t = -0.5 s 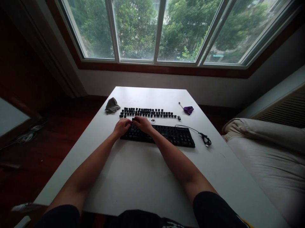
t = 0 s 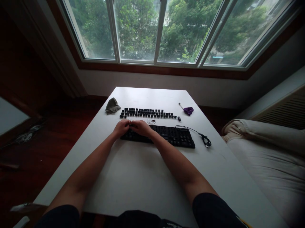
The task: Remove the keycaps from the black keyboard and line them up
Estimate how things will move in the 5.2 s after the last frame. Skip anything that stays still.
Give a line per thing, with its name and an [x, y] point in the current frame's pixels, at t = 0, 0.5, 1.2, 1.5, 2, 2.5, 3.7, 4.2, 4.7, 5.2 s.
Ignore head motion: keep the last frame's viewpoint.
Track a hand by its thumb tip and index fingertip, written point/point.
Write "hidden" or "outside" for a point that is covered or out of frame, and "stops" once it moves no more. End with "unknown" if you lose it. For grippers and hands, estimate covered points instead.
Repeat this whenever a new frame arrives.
black keycap puller: [132, 124] [132, 124] [137, 119] stops
right hand: [132, 128]/[131, 127] [132, 127]/[133, 127] [136, 120]/[137, 122] [137, 120]/[138, 121] [136, 120]/[137, 122] [137, 118]/[138, 122] [137, 118]/[138, 120] [139, 116]/[140, 120] stops

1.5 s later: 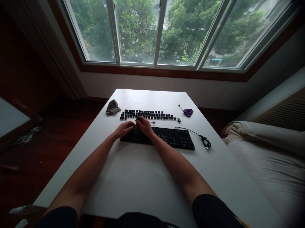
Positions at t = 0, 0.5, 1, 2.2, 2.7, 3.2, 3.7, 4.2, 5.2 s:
left hand: [134, 128]/[135, 126] [133, 126]/[134, 125] [132, 124]/[132, 124] [133, 124]/[133, 126] [130, 123]/[133, 125] [129, 122]/[133, 122] [128, 122]/[132, 123] [128, 123]/[129, 124] [128, 123]/[130, 118]
right hand: [137, 121]/[138, 122] [136, 121]/[137, 124] [137, 120]/[138, 124] [138, 120]/[138, 122] [139, 118]/[140, 121] [140, 118]/[141, 120] [140, 118]/[140, 120] [139, 119]/[140, 121] [145, 115]/[145, 117]

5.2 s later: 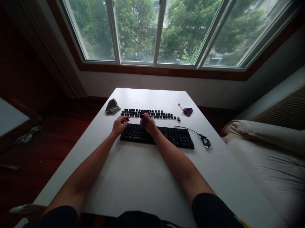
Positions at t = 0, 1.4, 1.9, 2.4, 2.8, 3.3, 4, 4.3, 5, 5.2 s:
black keycap: [128, 120] [127, 118] [132, 115] [131, 116] [131, 115] [133, 116] [128, 114] [128, 113] [131, 115] [131, 115]
left hand: [128, 122]/[129, 118] [129, 119]/[129, 116] [134, 118]/[135, 113] [133, 117]/[135, 113] [134, 118]/[134, 114] [134, 119]/[134, 115] [129, 115]/[130, 110] [128, 115]/[129, 111] [133, 117]/[132, 113] [133, 118]/[132, 114]

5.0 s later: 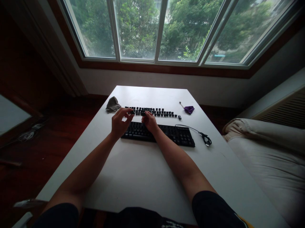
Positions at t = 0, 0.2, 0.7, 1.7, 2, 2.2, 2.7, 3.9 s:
black keycap: [132, 113] [132, 113] [132, 113] [123, 111] [122, 114] [123, 115] [128, 115] hidden
left hand: [134, 115]/[132, 111] [134, 116]/[133, 112] [134, 116]/[133, 112] [125, 113]/[124, 110] [123, 116]/[124, 113] [125, 117]/[126, 114] [129, 116]/[130, 114] [129, 118]/[130, 117]

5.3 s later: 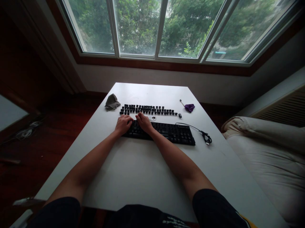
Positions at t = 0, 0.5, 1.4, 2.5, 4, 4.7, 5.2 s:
black keycap puller: [138, 115] [133, 123] [140, 117] [142, 116] hidden hidden hidden
black keycap: hidden hidden hidden [137, 122] [142, 123] stops
left hand: [132, 121]/[134, 121] [131, 122]/[133, 121] [133, 123]/[137, 120] [136, 124]/[138, 120] [145, 130]/[143, 121] stops
right hand: [136, 117]/[138, 119] [130, 126]/[133, 125] [141, 113]/[140, 117] [144, 111]/[144, 117] stops

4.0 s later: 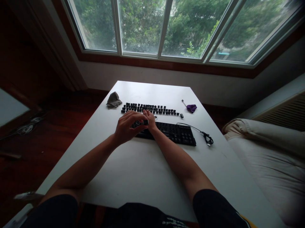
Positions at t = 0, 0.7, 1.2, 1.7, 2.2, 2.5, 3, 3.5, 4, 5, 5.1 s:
left hand: [148, 129]/[146, 120] [147, 127]/[146, 119] [148, 127]/[146, 118] [148, 128]/[146, 118] [149, 128]/[147, 121] [149, 129]/[148, 121] [149, 129]/[149, 122] [145, 124]/[148, 118] [142, 122]/[147, 125] [143, 120]/[150, 118] [143, 119]/[151, 116]

